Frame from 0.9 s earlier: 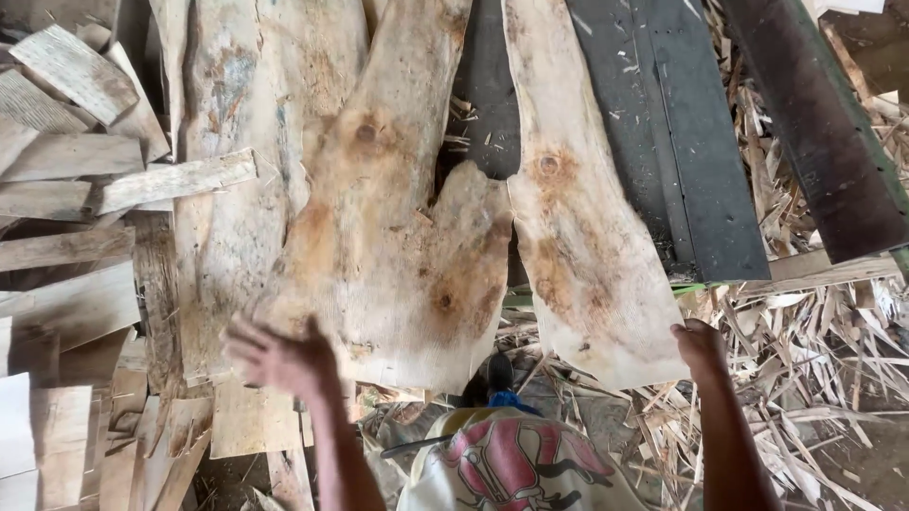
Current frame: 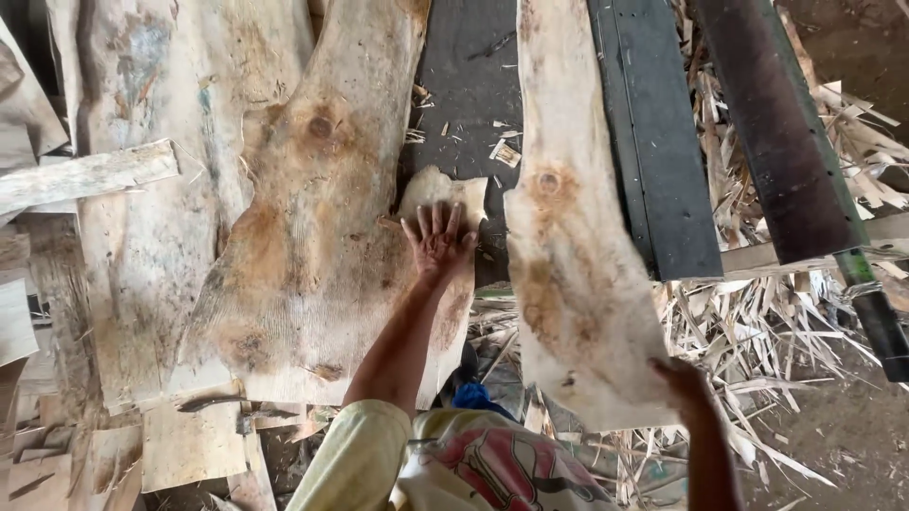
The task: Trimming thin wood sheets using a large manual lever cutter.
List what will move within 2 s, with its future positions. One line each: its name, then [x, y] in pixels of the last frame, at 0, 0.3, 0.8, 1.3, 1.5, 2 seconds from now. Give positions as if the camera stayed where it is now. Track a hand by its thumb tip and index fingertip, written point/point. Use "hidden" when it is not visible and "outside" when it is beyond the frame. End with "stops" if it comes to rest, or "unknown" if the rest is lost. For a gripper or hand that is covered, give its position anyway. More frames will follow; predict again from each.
narrow tapered wood veneer sheet: [567, 227] [558, 231] [553, 229] [602, 221] [595, 218] [600, 189]
left hand: [474, 236]/[458, 202] [481, 245]/[467, 213] [519, 324]/[516, 318] [570, 345]/[562, 338] [554, 363]/[560, 341] [591, 301]/[556, 293]
right hand: [652, 362]/[660, 364] [629, 365]/[650, 360] [636, 361]/[651, 343] [671, 359]/[677, 344] [665, 350]/[674, 334] [795, 333]/[772, 293]

